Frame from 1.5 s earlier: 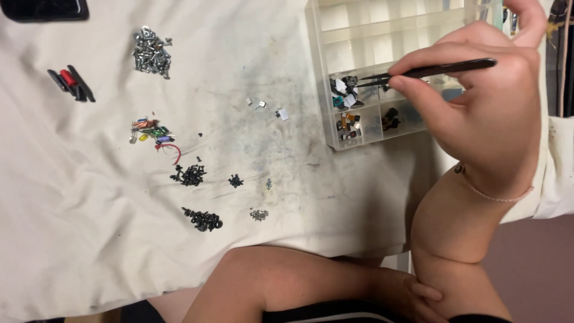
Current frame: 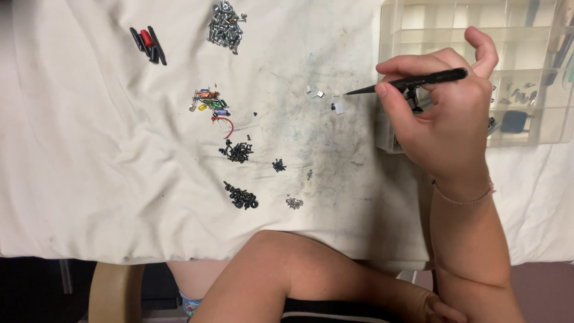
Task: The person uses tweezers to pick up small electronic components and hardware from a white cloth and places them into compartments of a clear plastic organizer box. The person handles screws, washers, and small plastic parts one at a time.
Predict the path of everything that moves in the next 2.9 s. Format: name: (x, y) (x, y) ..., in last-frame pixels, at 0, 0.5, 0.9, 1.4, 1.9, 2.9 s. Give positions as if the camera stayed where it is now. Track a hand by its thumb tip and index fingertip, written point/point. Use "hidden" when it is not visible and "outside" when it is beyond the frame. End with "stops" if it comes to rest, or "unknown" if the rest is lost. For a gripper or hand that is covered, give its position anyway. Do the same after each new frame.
black tweezers: (408, 83) (390, 86) (409, 81) (531, 69) (401, 102) (544, 77)
tiny silver component: (337, 96) (337, 96) (344, 96) (436, 86) hidden hidden
white square plastic piece: (339, 108) (339, 108) (339, 108) (339, 108) (338, 112) (421, 83)
right hand: (382, 81)/(383, 75) (364, 88)/(370, 82) (378, 82)/(389, 82) (487, 76)/(493, 83) (374, 104)/(386, 101) (493, 72)/(509, 78)

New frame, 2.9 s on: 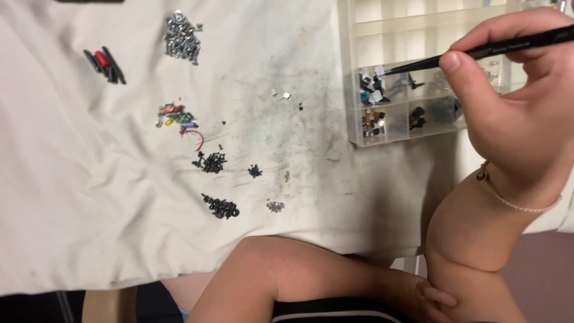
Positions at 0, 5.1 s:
left hand: (437, 312)/outside outside
right hand: (438, 51)/(453, 55) (445, 55)/(451, 75)

